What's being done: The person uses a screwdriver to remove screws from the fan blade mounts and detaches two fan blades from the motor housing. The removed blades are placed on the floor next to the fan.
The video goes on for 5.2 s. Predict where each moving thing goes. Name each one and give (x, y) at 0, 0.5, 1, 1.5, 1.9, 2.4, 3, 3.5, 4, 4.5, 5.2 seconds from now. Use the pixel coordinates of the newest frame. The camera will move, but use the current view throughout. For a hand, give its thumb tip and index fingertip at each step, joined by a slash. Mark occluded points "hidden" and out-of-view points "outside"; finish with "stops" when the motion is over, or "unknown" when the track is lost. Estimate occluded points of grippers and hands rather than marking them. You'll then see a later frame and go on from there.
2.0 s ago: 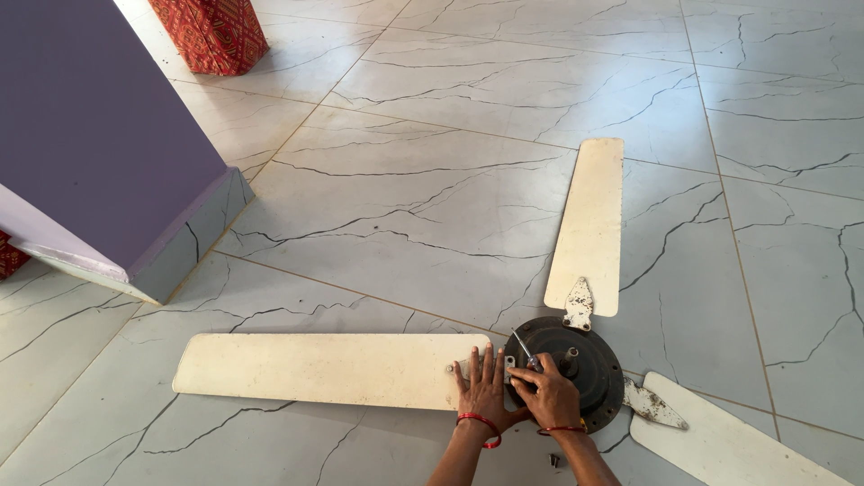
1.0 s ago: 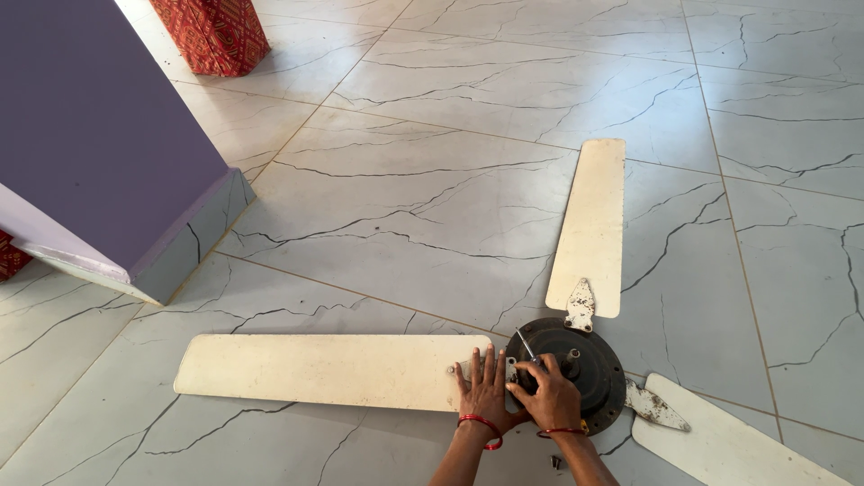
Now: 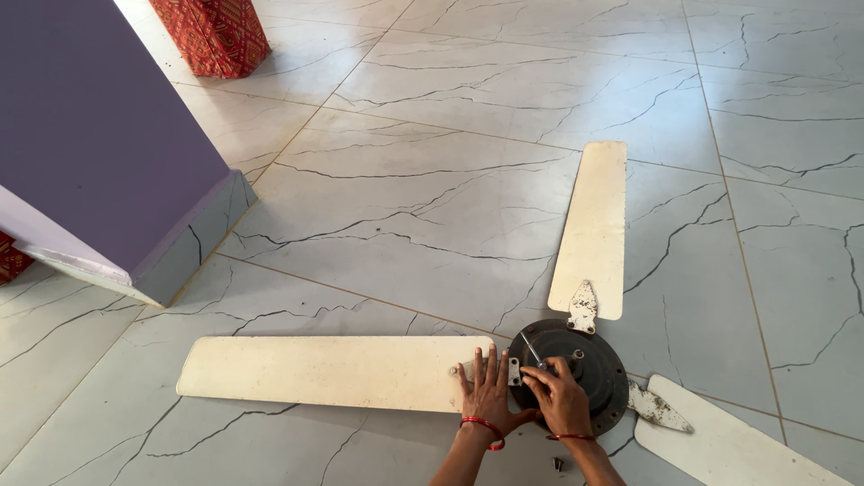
small screwdriver: (536, 356) (569, 398) (587, 443) (584, 456) (583, 456) (586, 459) (541, 407) (505, 422) (506, 406) (512, 400) (696, 363)
cream fan blade with bracket: (342, 371) (342, 371) (342, 371) (342, 371) (342, 371) (342, 371) (342, 371) (345, 370) (343, 371) (348, 371) (478, 362)
left hand: (538, 420)/(502, 351) (543, 418)/(511, 354) (553, 454)/(549, 445) (557, 476)/(552, 453) (559, 470)/(557, 456) (558, 469)/(555, 454) (511, 379)/(507, 366) (479, 357)/(454, 328) (477, 359)/(452, 330) (478, 342)/(461, 326) (500, 306)/(498, 305)
right hand: (525, 378)/(525, 367) (562, 424)/(558, 409) (572, 452)/(566, 438) (565, 469)/(554, 443) (564, 462)/(559, 442) (565, 462)/(558, 442) (534, 422)/(543, 402) (494, 420)/(506, 411) (493, 410)/(495, 415) (493, 405)/(500, 414) (649, 361)/(651, 351)

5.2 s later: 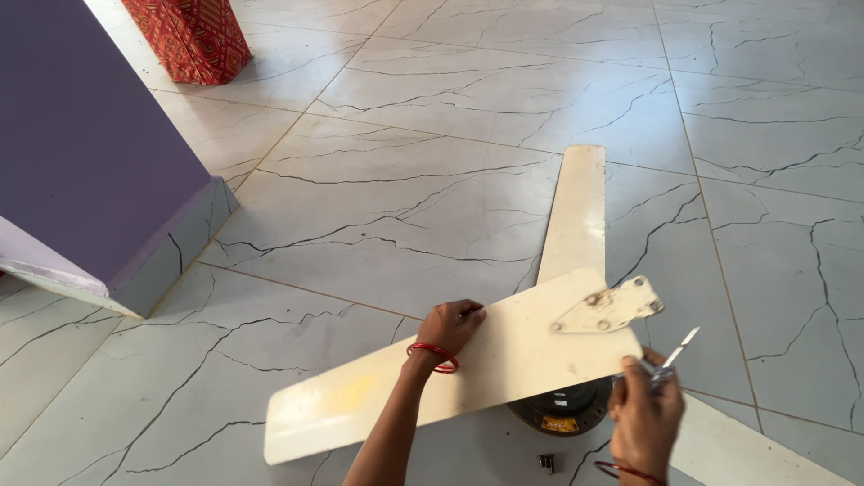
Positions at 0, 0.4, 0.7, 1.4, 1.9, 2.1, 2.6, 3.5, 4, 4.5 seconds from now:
small screwdriver: (670, 362) (698, 399) (685, 448) (832, 461) (837, 390) (839, 359) (732, 375) (724, 427) (723, 435) (713, 430)
cream fan blade with bracket: (462, 366) (527, 376) (579, 395) (764, 369) (784, 363) (742, 382) (699, 427) (697, 455) stops
left hand: (483, 311)/(481, 310) (525, 319)/(522, 316) (564, 329)/(558, 324) (650, 357)/(652, 340) (681, 408)/(685, 400) (689, 446)/(688, 435) (665, 477)/(662, 453) (652, 481)/(647, 464) (650, 468)/(626, 457) (634, 460)/(607, 460)
right hand: (625, 361)/(628, 352) (659, 379)/(648, 381) (644, 421)/(660, 409) (815, 390)/(817, 385) (840, 366)/(846, 353) (796, 352)/(804, 340) (710, 373)/(704, 371) (693, 417)/(689, 421) (697, 427)/(701, 426) (691, 422)/(697, 412)

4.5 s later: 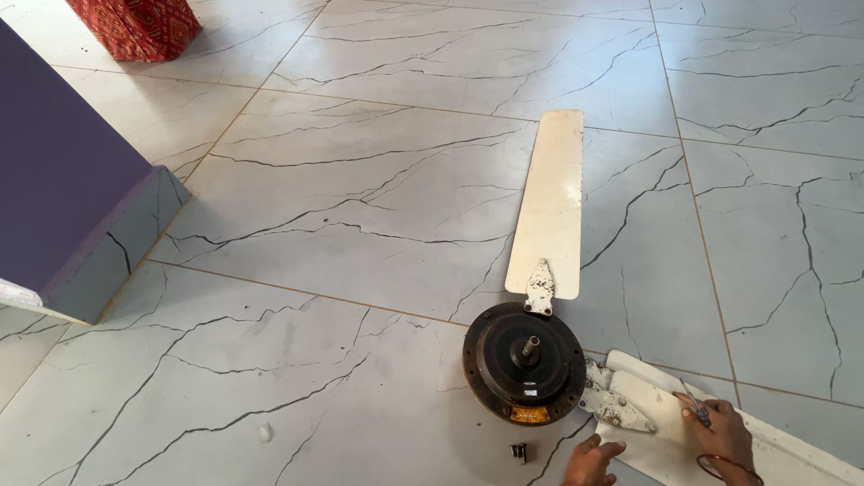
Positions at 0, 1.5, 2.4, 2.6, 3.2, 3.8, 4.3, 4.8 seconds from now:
small screwdriver: (699, 410) (564, 363) (559, 348) (555, 341) (549, 335) stops
cream fan blade with bracket: (549, 211) (513, 213) (370, 261) (345, 285) (300, 352) (290, 407) stops
left hand: (619, 445)/(593, 443) (505, 373)/(482, 338) (533, 433)/(494, 384) (541, 444)/(502, 393) (564, 464)/(525, 408) (570, 445)/(545, 405) (523, 409)/(510, 374) (500, 390)/(454, 339)
right hand: (677, 404)/(683, 392) (546, 371)/(551, 354) (543, 358)/(550, 339) (541, 353)/(544, 334) (539, 356)/(536, 336) (530, 347)/(529, 342) (529, 346)/(529, 332) (529, 346)/(528, 331)

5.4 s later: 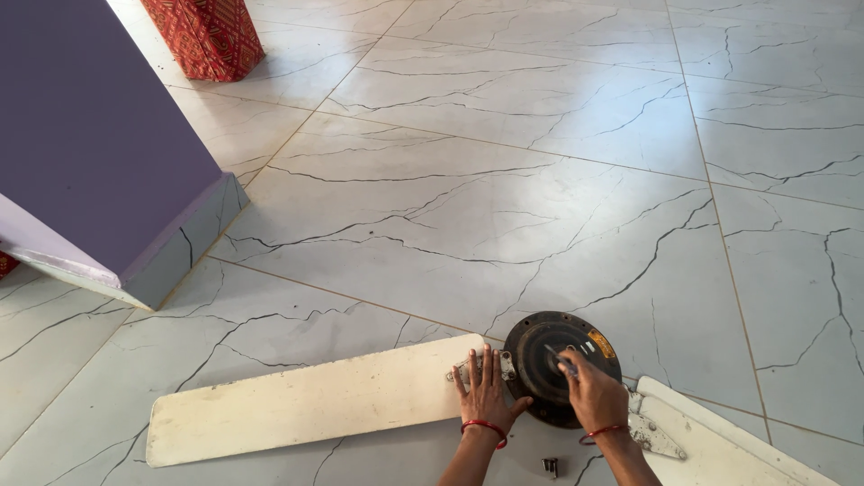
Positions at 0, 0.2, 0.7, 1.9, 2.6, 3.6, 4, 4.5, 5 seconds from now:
small screwdriver: (563, 362) (542, 374) (533, 382) (519, 377) hidden (518, 378) stops
right hand: (562, 367)/(563, 354) (550, 385)/(556, 372) (549, 393)/(545, 379) (537, 377)/(537, 377) (537, 397)/(541, 392) (534, 379)/(538, 381) (535, 381)/(535, 380) (526, 380)/(540, 376) (536, 370)/(537, 372)

